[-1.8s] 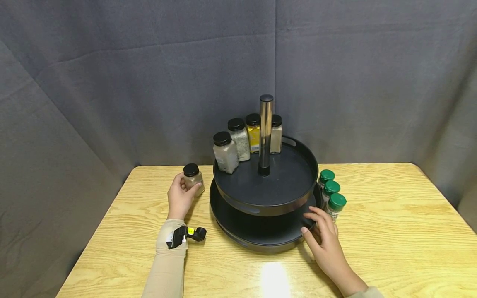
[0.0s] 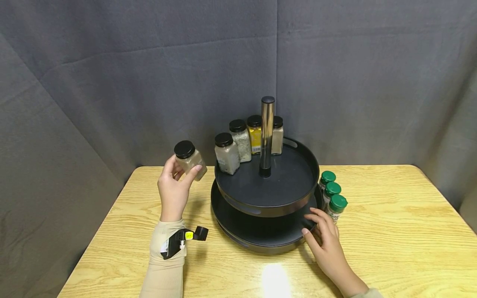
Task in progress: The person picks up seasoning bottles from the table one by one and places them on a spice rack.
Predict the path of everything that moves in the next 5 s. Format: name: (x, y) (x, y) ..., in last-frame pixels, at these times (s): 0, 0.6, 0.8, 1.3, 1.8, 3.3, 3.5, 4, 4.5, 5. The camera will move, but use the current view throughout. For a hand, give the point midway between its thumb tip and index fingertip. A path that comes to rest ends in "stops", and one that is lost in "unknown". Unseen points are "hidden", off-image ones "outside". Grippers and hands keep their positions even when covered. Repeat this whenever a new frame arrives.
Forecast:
black-lidded jar of tan seasoning: (191, 161) (193, 156) (198, 156) (211, 159) (219, 162) (228, 166) stops
left hand: (196, 159) (199, 156) (203, 157) (216, 160) (224, 163) (230, 167) (232, 167) (232, 168) (231, 167) (226, 165)

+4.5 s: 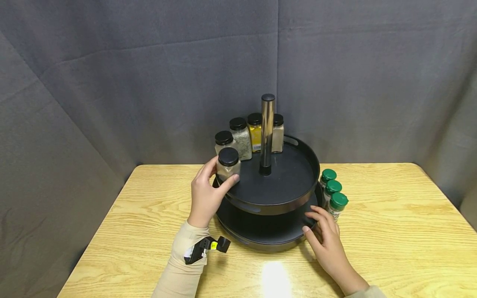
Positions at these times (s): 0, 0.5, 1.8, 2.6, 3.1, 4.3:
left hand: (232, 166) (227, 163) (221, 160) (216, 162) (215, 164) (221, 179)

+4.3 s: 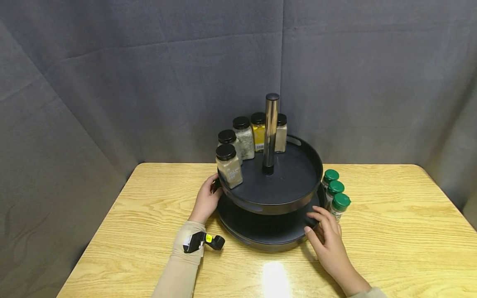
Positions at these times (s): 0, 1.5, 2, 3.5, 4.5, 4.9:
right hand: (303, 216) (304, 216) (330, 212) (332, 206) stops

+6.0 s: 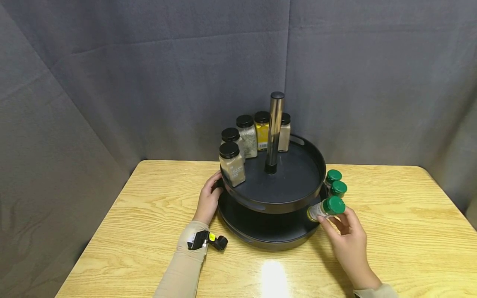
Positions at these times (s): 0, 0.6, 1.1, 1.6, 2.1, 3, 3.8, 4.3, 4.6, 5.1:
green-capped seasoning bottle: (326, 209) (317, 213) (314, 213) (313, 214) (314, 216) (315, 216) (307, 221) stops
right hand: (321, 209) (314, 212) (311, 210) (309, 210) (310, 211) (317, 209) (324, 205) (329, 206) (336, 203) (334, 195)

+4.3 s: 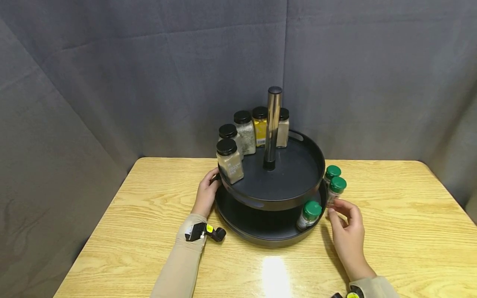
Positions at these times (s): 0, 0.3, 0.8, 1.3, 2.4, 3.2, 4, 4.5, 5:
right hand: (328, 202) (335, 199) (334, 191) (330, 189) (331, 189) (335, 189) (337, 189) (332, 188) (331, 188)

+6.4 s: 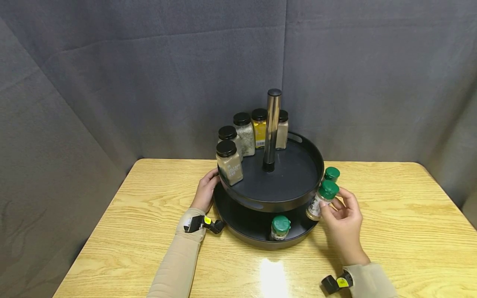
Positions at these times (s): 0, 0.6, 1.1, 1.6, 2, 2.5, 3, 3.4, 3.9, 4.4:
green-capped seasoning bottle: (322, 200) (317, 205) (310, 211) (301, 218) (299, 220) stops
right hand: (322, 193) (319, 196) (312, 203) (300, 210) (297, 210) (297, 214) (295, 216) (295, 217) (296, 217) (300, 213)

